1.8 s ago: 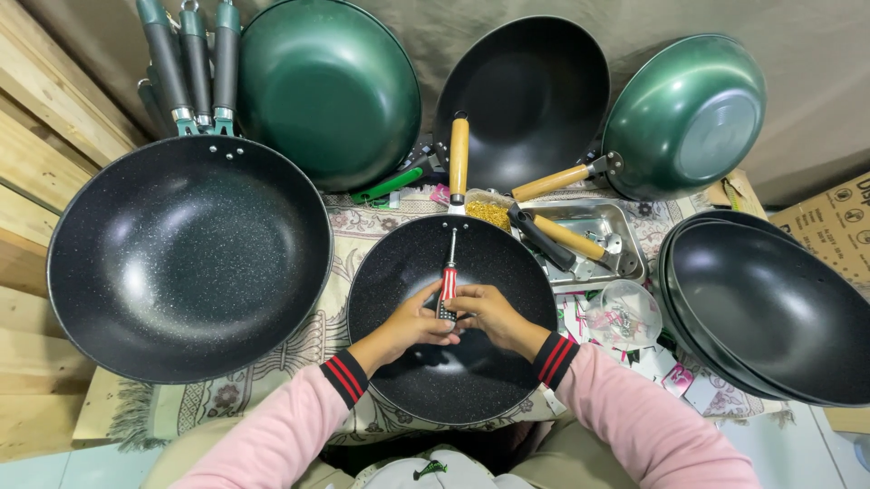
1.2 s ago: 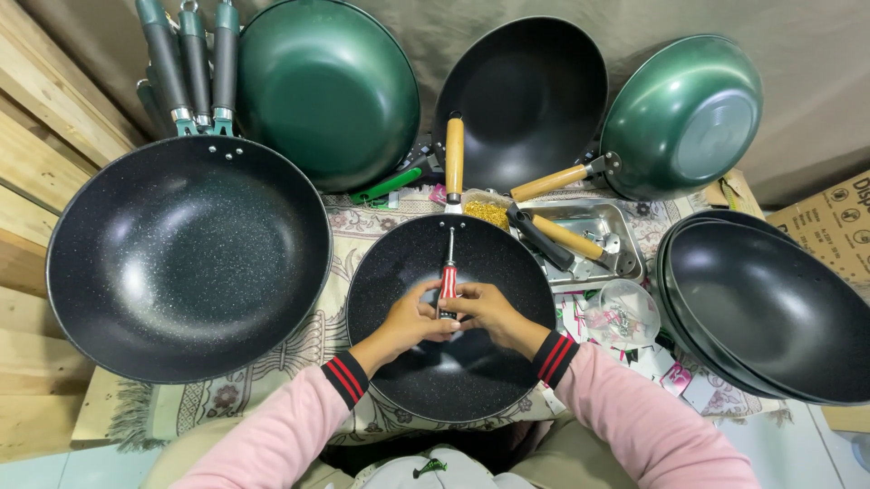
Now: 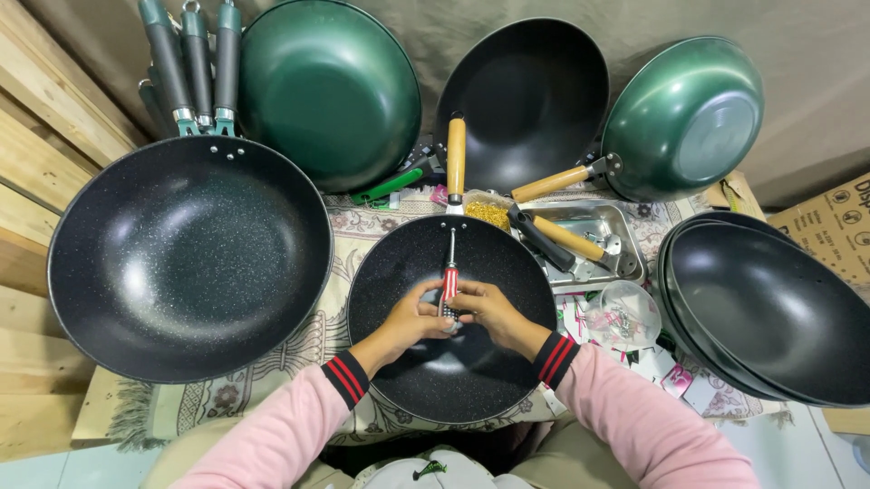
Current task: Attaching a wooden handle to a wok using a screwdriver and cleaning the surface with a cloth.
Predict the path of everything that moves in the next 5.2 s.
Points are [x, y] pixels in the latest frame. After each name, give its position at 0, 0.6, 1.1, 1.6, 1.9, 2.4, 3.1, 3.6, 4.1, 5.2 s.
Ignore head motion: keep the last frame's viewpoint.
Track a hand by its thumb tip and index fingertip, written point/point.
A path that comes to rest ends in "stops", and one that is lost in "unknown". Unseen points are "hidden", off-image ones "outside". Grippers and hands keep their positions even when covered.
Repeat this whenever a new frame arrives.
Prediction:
right hand: [440, 301]/[442, 286] [435, 304]/[438, 287] [447, 292]/[446, 284] [449, 285]/[447, 284] [452, 282]/[448, 283] [435, 299]/[439, 287] stops

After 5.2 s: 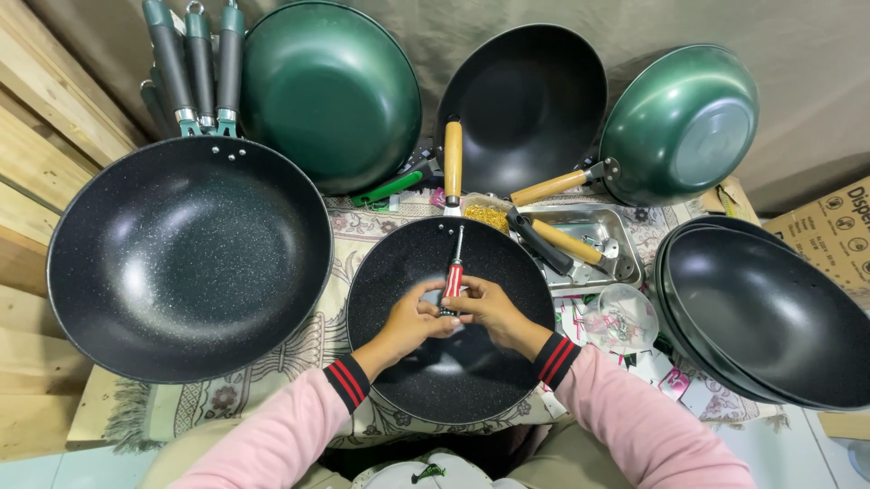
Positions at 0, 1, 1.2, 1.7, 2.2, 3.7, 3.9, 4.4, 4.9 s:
red and white striped screwdriver: [454, 278] [453, 279] [453, 279] [481, 262] [557, 235] hidden hidden hidden hidden
black speckled wok with wooden handle: [450, 322] [450, 322] [450, 322] [450, 322] [450, 317] [421, 355] stops
left hand: [456, 324]/[444, 285] [458, 324]/[445, 283] [457, 327]/[441, 281] [484, 318]/[476, 254] [551, 288]/[540, 246] [496, 263]/[488, 263] [486, 229]/[485, 228] [477, 233]/[473, 228] [491, 219]/[494, 207]
right hand: [436, 303]/[444, 280] [444, 300]/[450, 280] [439, 300]/[446, 280] [473, 268]/[474, 262] [548, 241]/[559, 236] [529, 232]/[527, 227] [506, 224]/[505, 222] [489, 218]/[490, 220] [495, 206]/[498, 209]

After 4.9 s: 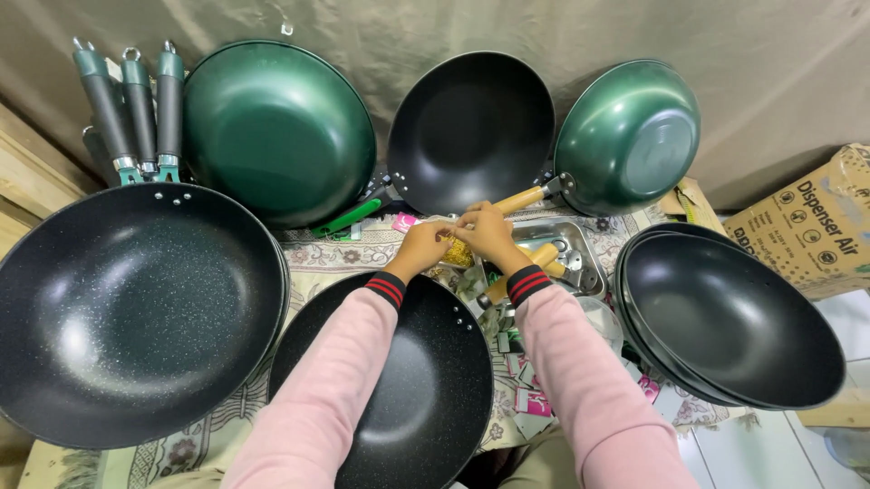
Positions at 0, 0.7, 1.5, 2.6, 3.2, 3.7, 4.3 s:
small gold safety pin: hidden [455, 225] [465, 225] [515, 265] [530, 282] stops
left hand: [451, 242]/[453, 229] [455, 241]/[448, 212] [458, 226]/[459, 218] [499, 277]/[499, 271] [533, 286]/[534, 274] [529, 285]/[531, 277] [518, 342]/[519, 336]
right hand: [453, 228]/[457, 231] [463, 224]/[462, 223] [468, 236]/[468, 220] [529, 277]/[520, 261] [526, 302]/[522, 292] [532, 289]/[528, 285] [534, 282]/[536, 283]

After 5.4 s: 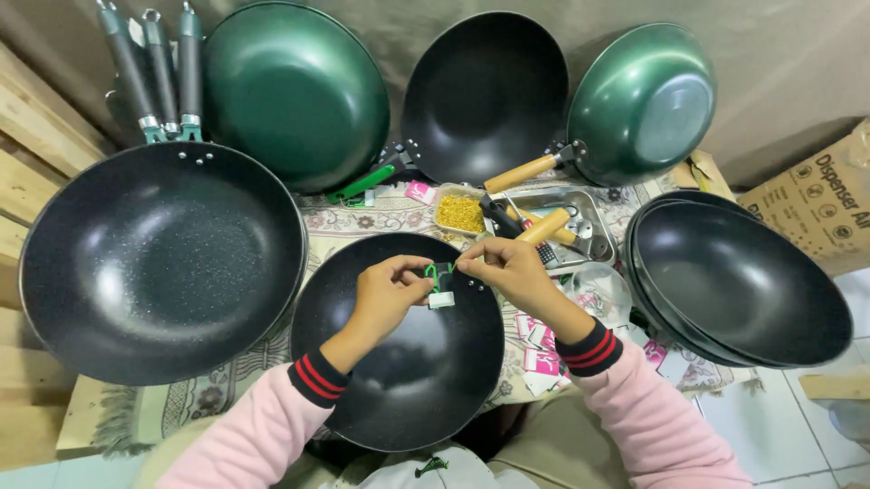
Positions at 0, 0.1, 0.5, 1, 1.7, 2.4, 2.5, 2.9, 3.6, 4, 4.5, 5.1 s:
small green and white paper tag: [440, 287] [434, 286] [421, 281] [425, 283] [427, 283] [422, 282] [422, 282] [416, 269] [415, 271] [422, 268] [477, 270] [557, 227]
small gold safety pin: [453, 266] [440, 266] [419, 256] [420, 259] [420, 260] [423, 264] [423, 265] [417, 268] [420, 268] [431, 263] [478, 241] [560, 209]
left hand: [432, 285]/[430, 264] [425, 285]/[422, 263] [414, 278]/[410, 257] [420, 280]/[417, 258] [421, 280]/[417, 257] [423, 271]/[423, 260] [422, 271]/[422, 260] [412, 273]/[414, 259] [397, 272]/[397, 258] [401, 261]/[397, 253] [479, 248]/[475, 225] [557, 204]/[547, 189]
right hand: [458, 264]/[459, 258] [445, 264]/[443, 257] [426, 258]/[423, 252] [424, 259]/[422, 253] [426, 261]/[422, 256] [427, 267]/[424, 263] [425, 266]/[422, 263] [424, 269]/[420, 264] [431, 270]/[429, 267] [448, 270]/[445, 258] [479, 253]/[480, 236] [566, 214]/[567, 207]

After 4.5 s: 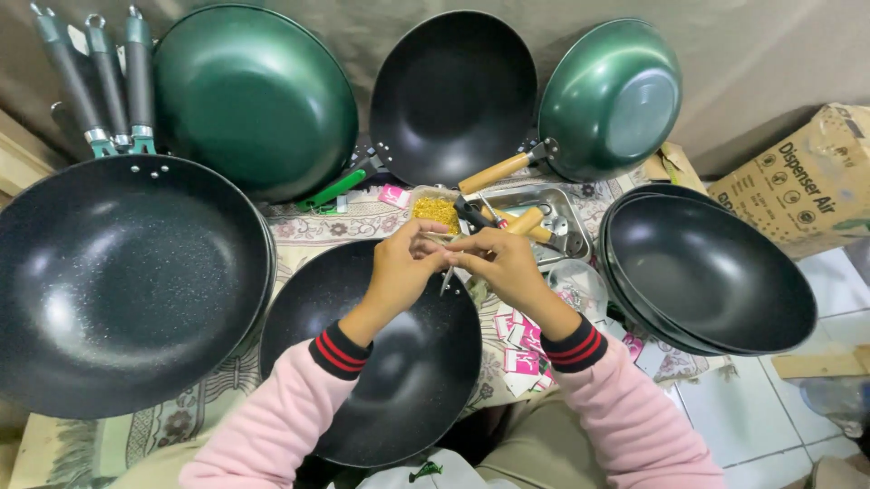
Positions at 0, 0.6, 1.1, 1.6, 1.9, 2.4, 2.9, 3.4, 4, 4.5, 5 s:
black speckled wok with wooden handle: [371, 353] [371, 353] [368, 358] [359, 382] stops
small green and white paper tag: [447, 277] [528, 228] [541, 232] hidden hidden hidden hidden hidden hidden hidden hidden
small gold safety pin: [447, 247] [530, 209] [545, 220] hidden hidden hidden hidden hidden [515, 210] stops
left hand: [449, 254]/[444, 230] [526, 205]/[517, 190] [509, 248]/[507, 216] [488, 254]/[481, 223] [490, 257]/[481, 226] [508, 223]/[505, 210] [516, 213]/[508, 216] [513, 209]/[507, 211] [512, 201]/[510, 204] [515, 205]/[515, 203] [512, 205]/[511, 195]
right hand: [448, 259]/[449, 242] [536, 215]/[537, 208] [549, 225]/[546, 220] [508, 215]/[508, 214] [514, 213]/[511, 211] [510, 213]/[506, 208] [509, 215]/[505, 209] [508, 216]/[505, 212] [518, 211]/[520, 208] [523, 217]/[521, 202] [519, 208]/[519, 199]

